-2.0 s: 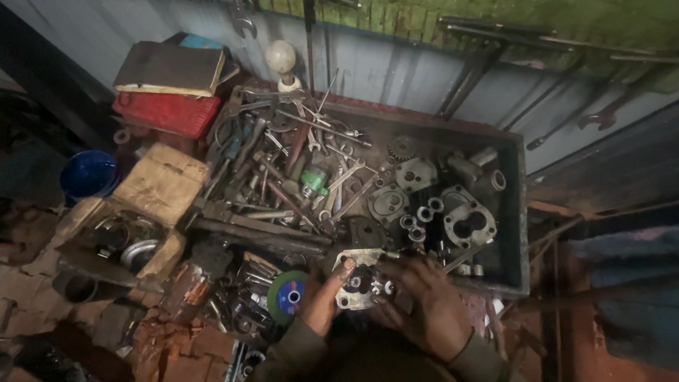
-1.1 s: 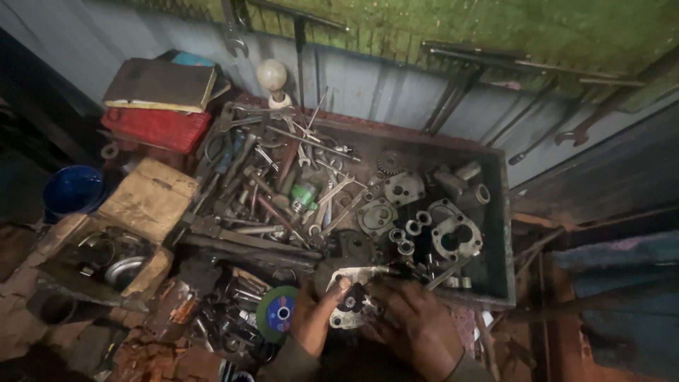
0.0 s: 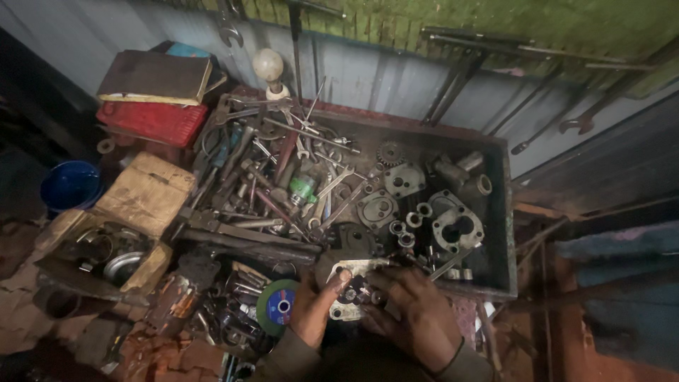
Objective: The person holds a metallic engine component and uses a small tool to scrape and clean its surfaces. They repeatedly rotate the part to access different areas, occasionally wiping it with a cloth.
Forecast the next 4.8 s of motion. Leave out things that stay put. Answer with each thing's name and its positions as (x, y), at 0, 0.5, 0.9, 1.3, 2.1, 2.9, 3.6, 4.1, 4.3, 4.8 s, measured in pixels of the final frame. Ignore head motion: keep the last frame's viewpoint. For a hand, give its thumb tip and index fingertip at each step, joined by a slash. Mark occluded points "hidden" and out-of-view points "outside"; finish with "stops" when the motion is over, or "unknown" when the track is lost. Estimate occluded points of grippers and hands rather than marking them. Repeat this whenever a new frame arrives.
silver gear pump housing: (356, 290) (357, 289) (359, 293) (357, 291) (374, 298) (420, 258) (427, 253) (422, 255) (414, 258) (406, 284)
dark metal flange cover: (355, 241) (355, 241) (355, 241) (355, 241) (355, 241) (355, 241) (353, 244) (356, 239) (354, 251) (351, 269)
left hand: (341, 277)/(328, 252) (340, 275)/(338, 254) (340, 282)/(342, 260) (341, 304)/(337, 272) (367, 313)/(351, 266) (356, 217)/(342, 208) (346, 237)/(329, 222) (344, 240)/(332, 223) (348, 268)/(338, 242) (341, 286)/(337, 267)
right hand: (370, 311)/(369, 274) (370, 311)/(370, 274) (375, 302)/(385, 256) (371, 296)/(376, 259) (384, 299)/(383, 260) (414, 290)/(425, 258) (464, 247)/(428, 237) (455, 244)/(421, 240) (447, 247)/(412, 240) (439, 277)/(410, 262)

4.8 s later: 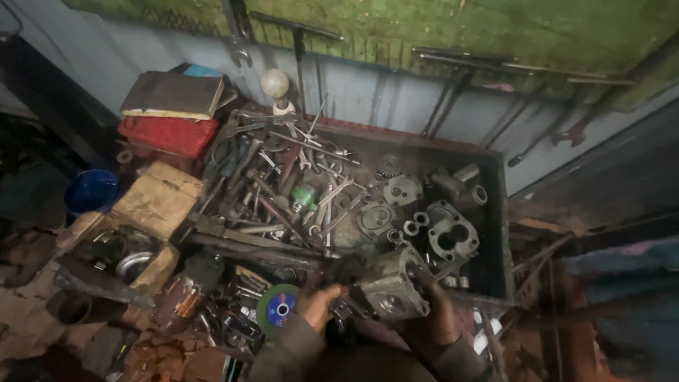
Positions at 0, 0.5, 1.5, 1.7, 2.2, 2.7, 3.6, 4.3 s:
silver gear pump housing: (395, 284) (378, 281) (375, 275) (374, 274) (388, 266) (394, 267) (402, 265) (373, 270)
dark metal flange cover: (346, 274) (347, 288) (344, 275) (342, 267) (355, 271) (357, 263) (354, 262) hidden
left hand: (337, 289)/(333, 272) (336, 285)/(340, 287) (341, 262)/(347, 265) (351, 268)/(346, 246) (344, 260)/(351, 260) (365, 260)/(348, 241) (358, 294)/(348, 228) (349, 276)/(342, 258)
right hand: (425, 277)/(399, 265) (399, 271)/(386, 271) (374, 282)/(398, 237) (369, 277)/(390, 234) (395, 268)/(407, 240) (399, 266)/(372, 267) (405, 285)/(437, 247) (365, 306)/(379, 233)

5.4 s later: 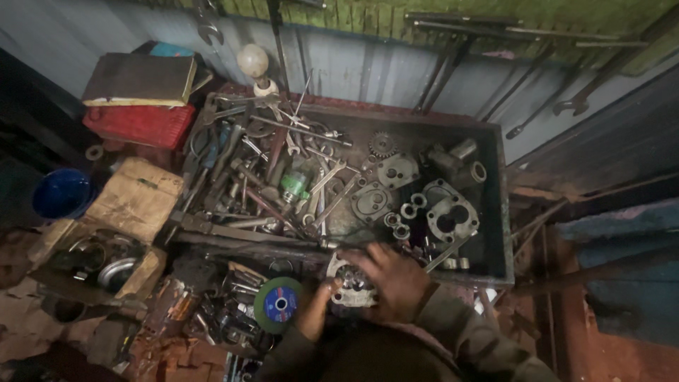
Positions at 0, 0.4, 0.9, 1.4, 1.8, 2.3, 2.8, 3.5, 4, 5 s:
silver gear pump housing: (355, 279) (361, 275) (333, 285) (346, 281) (354, 277) (364, 274) (363, 273) (353, 284) (343, 293) (351, 283)
figure-eight metal bushing: (397, 226) (397, 226) (397, 226) (397, 226) (397, 226) (397, 226) (397, 226) (397, 226) (397, 226) (347, 278)
left hand: (332, 283)/(343, 283) (340, 288)/(349, 276) (358, 271)/(368, 258) (340, 281)/(349, 270) (332, 282)/(342, 271) (337, 275)/(349, 267) (344, 274)/(350, 265) (341, 284)/(336, 275) (332, 292)/(330, 282) (318, 274)/(328, 266)
right hand: (364, 315)/(348, 253) (365, 270)/(372, 226) (370, 279)/(373, 253) (373, 291)/(372, 267) (377, 290)/(374, 265) (381, 287)/(380, 258) (382, 268)/(395, 246) (387, 278)/(385, 263) (380, 241)/(396, 222) (360, 298)/(348, 268)

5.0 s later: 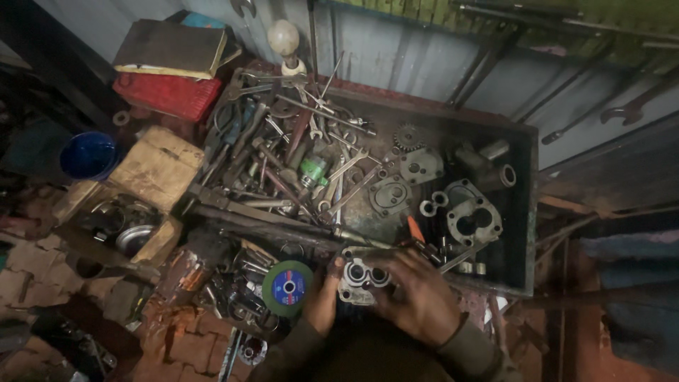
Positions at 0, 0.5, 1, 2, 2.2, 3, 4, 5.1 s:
figure-eight metal bushing: (367, 274) (366, 276) (368, 274) (368, 276) (368, 278) (380, 288) (370, 291) (379, 290)
left hand: (334, 263)/(343, 256) (337, 260)/(348, 256) (339, 264)/(349, 255) (337, 274)/(347, 263) (339, 275)/(344, 261) (340, 258)/(346, 253) (348, 277)/(343, 251) (334, 263)/(347, 255)
right hand: (377, 294)/(368, 263) (372, 293)/(367, 263) (376, 292)/(371, 259) (376, 301)/(371, 264) (382, 304)/(383, 264) (379, 302)/(378, 263) (378, 300)/(375, 265) (399, 291)/(385, 254)

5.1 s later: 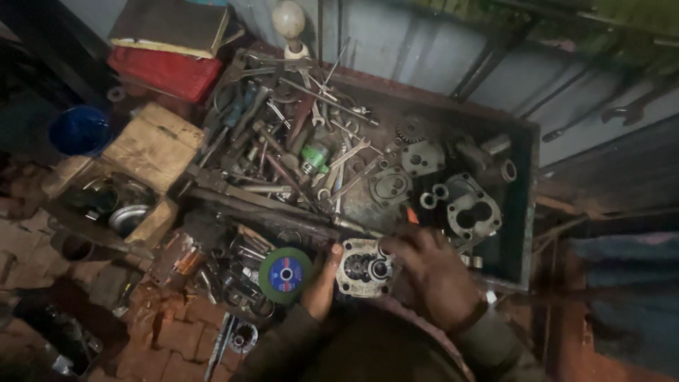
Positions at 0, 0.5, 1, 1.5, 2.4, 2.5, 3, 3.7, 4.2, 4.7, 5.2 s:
silver gear pump housing: (366, 268) (366, 264) (365, 268) (366, 267) (363, 271) (363, 272) (363, 269) (372, 257) (396, 217) (390, 213) (360, 236)
dark metal flange cover: hidden hidden hidden hidden hidden hidden hidden hidden (362, 235) (360, 229) (339, 251)
figure-eight metal bushing: (386, 268) (387, 267) (371, 265) (369, 264) (368, 268) (368, 269) (366, 266) (380, 245) (378, 235) (375, 225) (373, 216)
left hand: (334, 247)/(346, 241) (336, 243)/(343, 238) (335, 243)/(349, 239) (340, 254)/(346, 239) (347, 264)/(343, 244) (344, 264)/(341, 243) (338, 248)/(347, 242) (341, 236)/(351, 231) (351, 239)/(351, 223) (361, 240)/(345, 223) (338, 264)/(346, 270)
right hand: (399, 275)/(387, 238) (391, 287)/(395, 242) (372, 277)/(372, 248) (373, 280)/(371, 252) (378, 291)/(373, 254) (376, 291)/(370, 255) (370, 284)/(367, 257) (382, 263)/(387, 234) (428, 201)/(413, 200) (425, 198)/(407, 194) (371, 231)/(380, 210)

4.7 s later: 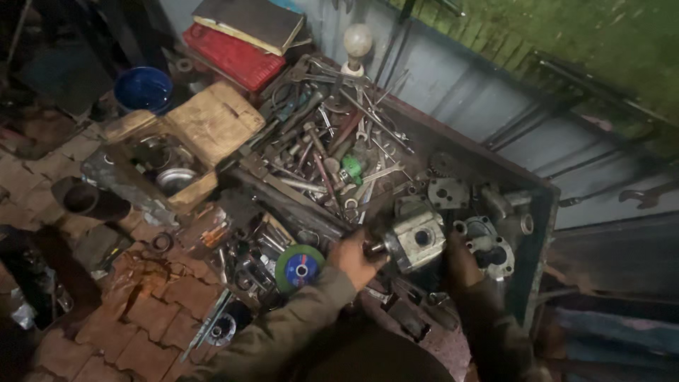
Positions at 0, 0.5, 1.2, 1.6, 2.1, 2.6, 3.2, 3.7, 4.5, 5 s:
silver gear pump housing: (416, 238) (388, 251) (387, 262) (380, 264) (375, 266) (375, 262) (386, 267) (380, 259) (379, 263) (376, 266)
dark metal flange cover: (386, 246) (361, 262) hidden hidden hidden hidden hidden hidden hidden hidden
figure-eight metal bushing: (405, 245) (404, 235) (391, 259) (383, 258) (378, 262) (377, 260) (389, 268) (382, 259) (376, 255) hidden
dark rusty metal block: (408, 317) hidden hidden hidden hidden hidden (429, 293) (421, 291) (411, 256) (393, 238)
left hand: (386, 256)/(373, 237) (358, 274)/(361, 283) (364, 246)/(373, 246) (357, 243)/(365, 247) (355, 245)/(362, 255) (349, 245)/(356, 255) (362, 247)/(359, 246) (354, 244)/(356, 243) stops
right hand: (451, 232)/(433, 226) (406, 247)/(416, 230) (391, 281)/(405, 249) (399, 280)/(422, 252) (398, 340)/(406, 328) (401, 324)/(419, 309) (405, 300)/(436, 283) (400, 300)/(434, 277) (392, 271)/(415, 236) (385, 253)/(398, 221)

